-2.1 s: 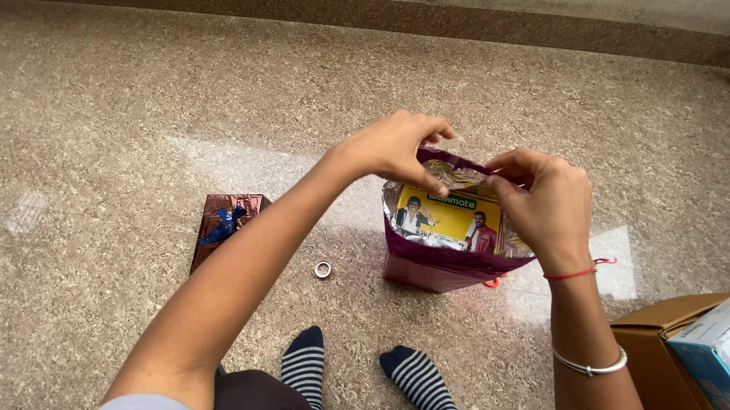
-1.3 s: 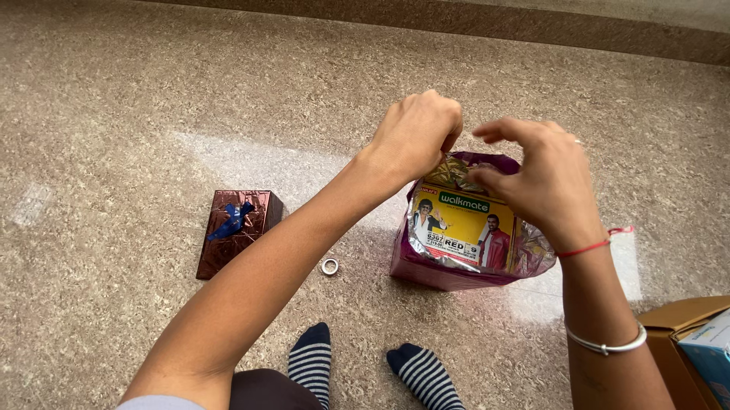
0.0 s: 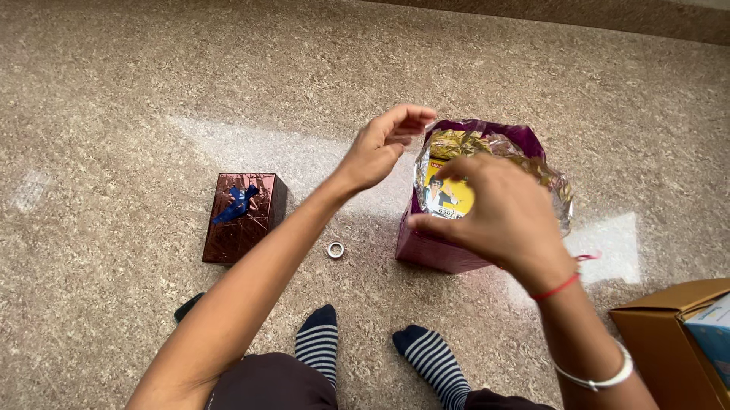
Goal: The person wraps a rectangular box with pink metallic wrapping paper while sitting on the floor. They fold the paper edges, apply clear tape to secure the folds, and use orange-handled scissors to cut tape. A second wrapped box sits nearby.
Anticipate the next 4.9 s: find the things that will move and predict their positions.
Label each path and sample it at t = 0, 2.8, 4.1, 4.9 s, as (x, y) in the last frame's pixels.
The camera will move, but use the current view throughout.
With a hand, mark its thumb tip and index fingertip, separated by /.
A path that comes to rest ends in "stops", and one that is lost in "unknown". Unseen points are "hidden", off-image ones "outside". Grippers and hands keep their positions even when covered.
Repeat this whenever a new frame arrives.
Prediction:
left hand: (400, 143)/(437, 116) (427, 218)/(422, 197) (431, 218)/(420, 193) (433, 217)/(414, 191)
right hand: (415, 220)/(449, 183) (627, 150)/(660, 111) (419, 221)/(435, 161) (421, 201)/(414, 166)

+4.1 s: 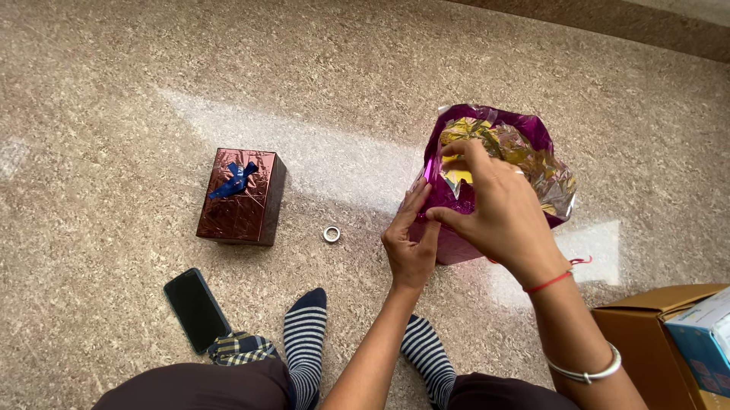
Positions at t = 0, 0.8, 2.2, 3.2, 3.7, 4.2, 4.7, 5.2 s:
left hand: (438, 211)/(428, 187) (441, 210)/(423, 183) (434, 208)/(422, 190) (429, 212)/(388, 183) (442, 206)/(380, 174) (434, 205)/(378, 177) (432, 206)/(381, 175) (423, 220)/(380, 191)
right hand: (431, 211)/(453, 153) (437, 191)/(434, 156) (439, 211)/(431, 158) (442, 199)/(434, 189) (460, 186)/(447, 170) (441, 200)/(440, 187) stops

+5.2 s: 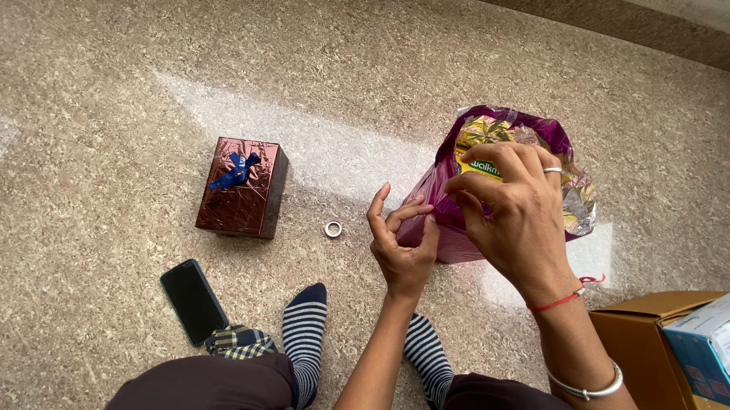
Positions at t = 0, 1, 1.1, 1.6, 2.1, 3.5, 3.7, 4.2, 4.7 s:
left hand: (431, 216)/(389, 186) (440, 206)/(392, 173) (442, 202)/(392, 170) (449, 198)/(396, 166) (444, 203)/(399, 173) (451, 198)/(399, 167) (453, 194)/(401, 162) (554, 199)/(560, 172) (562, 223)/(571, 214)
right hand: (455, 195)/(452, 188) (455, 195)/(452, 187) (455, 195)/(452, 187) (455, 191)/(453, 183) (460, 193)/(455, 185) (461, 193)/(459, 182) (480, 183)/(480, 176) (557, 243)/(584, 216) (509, 243)/(531, 229)

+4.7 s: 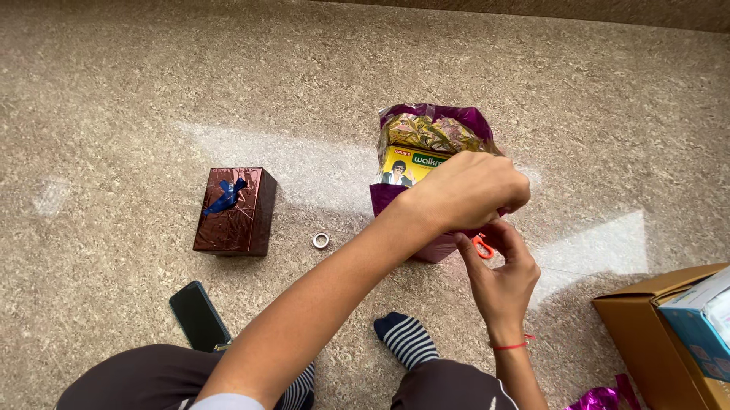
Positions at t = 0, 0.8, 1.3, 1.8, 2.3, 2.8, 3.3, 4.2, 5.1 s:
box in pink metallic wrapping paper: (431, 178) (430, 174) (435, 178) (436, 189) stops
left hand: (503, 211)/(510, 201) (504, 205)/(497, 203) (484, 187)/(506, 180) (465, 117)/(485, 106) (483, 136)/(492, 134) (493, 137)/(495, 138) (500, 125)/(496, 129) (491, 132)/(497, 137) (500, 120)/(499, 123)
right hand: (460, 236)/(481, 221) (479, 227)/(487, 222) (487, 213)/(495, 207) (545, 170)/(544, 163) (487, 166)/(485, 149) (479, 177)/(479, 159) (498, 144)/(487, 135) (491, 180)/(488, 162) (498, 144)/(491, 138)

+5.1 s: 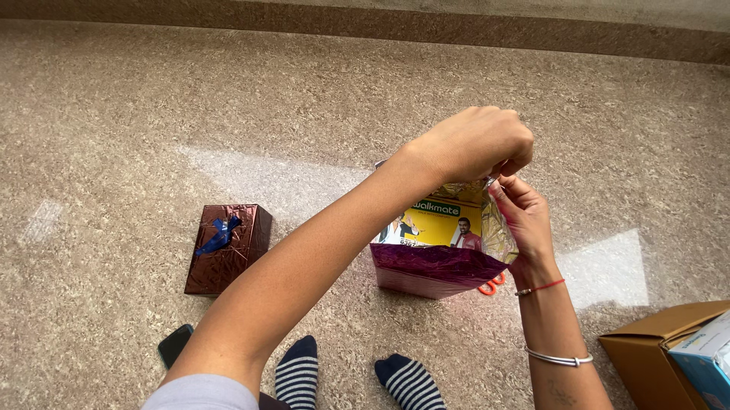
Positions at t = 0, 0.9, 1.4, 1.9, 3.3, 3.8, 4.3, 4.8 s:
box in pink metallic wrapping paper: (437, 231) (436, 232) (431, 226) (436, 238) (442, 229) (453, 233) stops
left hand: (496, 167)/(496, 170) (485, 176)/(508, 161) (481, 176)/(495, 175) (479, 179)/(486, 175) (485, 179)/(488, 171) (503, 181)/(500, 173) (389, 153)/(430, 121) (400, 197)/(419, 168)
right hand: (495, 187)/(488, 181) (521, 179)/(509, 168) (481, 199)/(477, 190) (484, 187)/(480, 180) (484, 208)/(482, 202) (490, 192)/(489, 187) (481, 148)/(481, 130) (424, 174)/(409, 157)

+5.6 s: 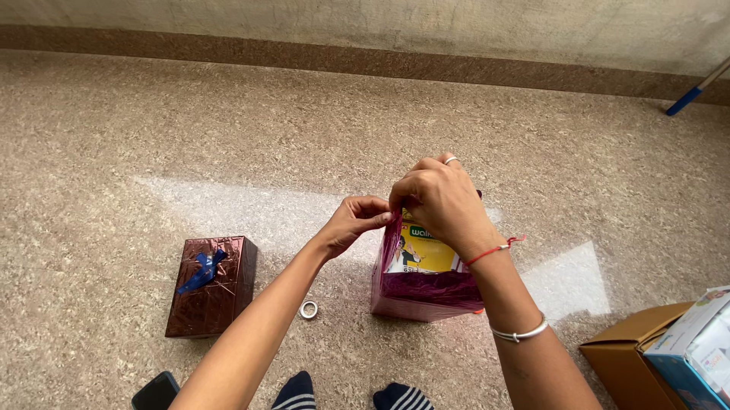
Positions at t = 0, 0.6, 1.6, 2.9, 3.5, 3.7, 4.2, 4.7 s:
box in pink metallic wrapping paper: (428, 260) (427, 260) (431, 256) (430, 240) (434, 241) (435, 241) (436, 238) (430, 238)
left hand: (389, 219)/(395, 214) (387, 212)/(394, 195) (368, 235)/(386, 215) (410, 290)/(398, 285) (412, 284)/(394, 278) (413, 280)/(393, 270) (414, 268)/(379, 243) (402, 262)/(363, 194)
right hand: (401, 204)/(398, 208) (409, 204)/(404, 207) (438, 324)/(454, 294) (481, 284)/(485, 274) (473, 278)/(489, 273) (468, 273)/(489, 269) (448, 294)/(474, 290) (410, 302)/(411, 278)

